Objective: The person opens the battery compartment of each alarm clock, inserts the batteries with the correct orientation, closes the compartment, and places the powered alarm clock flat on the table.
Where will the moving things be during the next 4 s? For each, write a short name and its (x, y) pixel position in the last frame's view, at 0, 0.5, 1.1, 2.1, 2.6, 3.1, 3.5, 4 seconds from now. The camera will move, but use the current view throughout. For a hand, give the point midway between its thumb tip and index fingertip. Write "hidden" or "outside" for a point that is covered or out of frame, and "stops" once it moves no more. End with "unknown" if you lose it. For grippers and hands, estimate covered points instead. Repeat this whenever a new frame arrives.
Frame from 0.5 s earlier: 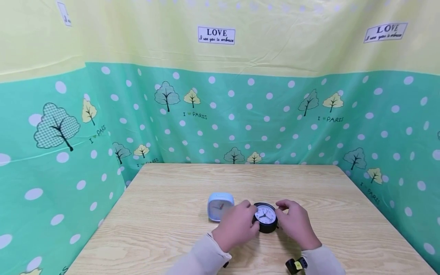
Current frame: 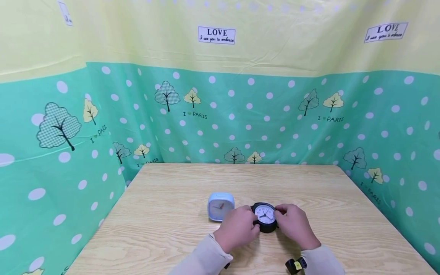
left hand: (253, 227) (252, 232) (251, 233) (251, 230) (250, 231) (250, 213) (247, 210) (249, 216)
right hand: (274, 211) (272, 211) (272, 210) (270, 207) (270, 204) (267, 210) (260, 218) (256, 234)

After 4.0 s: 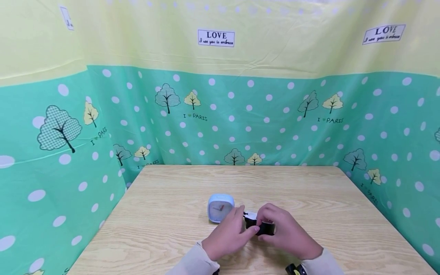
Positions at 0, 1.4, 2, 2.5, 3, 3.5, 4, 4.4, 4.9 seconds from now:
left hand: (249, 217) (244, 238) (246, 236) stops
right hand: (257, 235) (267, 226) (266, 229) (266, 230) (264, 231) (265, 234) (264, 233) (266, 232) (265, 229)

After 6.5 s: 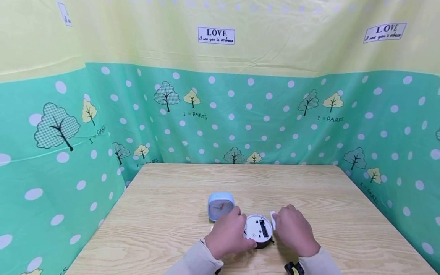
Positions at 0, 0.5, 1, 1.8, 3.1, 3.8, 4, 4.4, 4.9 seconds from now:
small black battery: hidden hidden hidden hidden hidden (285, 218) (284, 215) (282, 212) (275, 214)
right hand: (276, 223) (278, 223) (278, 225) (278, 224) (284, 214) (287, 222) (285, 219) (282, 215) (273, 216)

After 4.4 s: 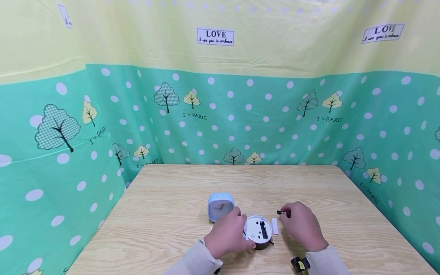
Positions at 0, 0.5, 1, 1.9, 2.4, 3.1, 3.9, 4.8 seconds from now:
small black battery: (282, 212) (274, 214) (269, 218) (265, 225) stops
right hand: (281, 216) (273, 216) (268, 221) (262, 230) (259, 234) (262, 236) (259, 230) (257, 227)

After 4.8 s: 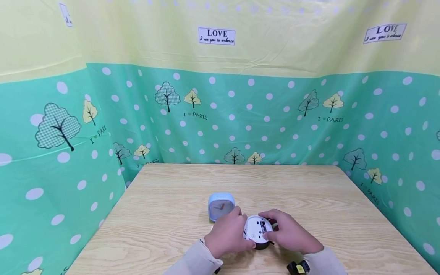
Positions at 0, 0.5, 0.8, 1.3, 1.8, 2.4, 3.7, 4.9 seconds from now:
right hand: (257, 227) (259, 227) (259, 228) (260, 228) (260, 229) (265, 218) (279, 229) (280, 228)

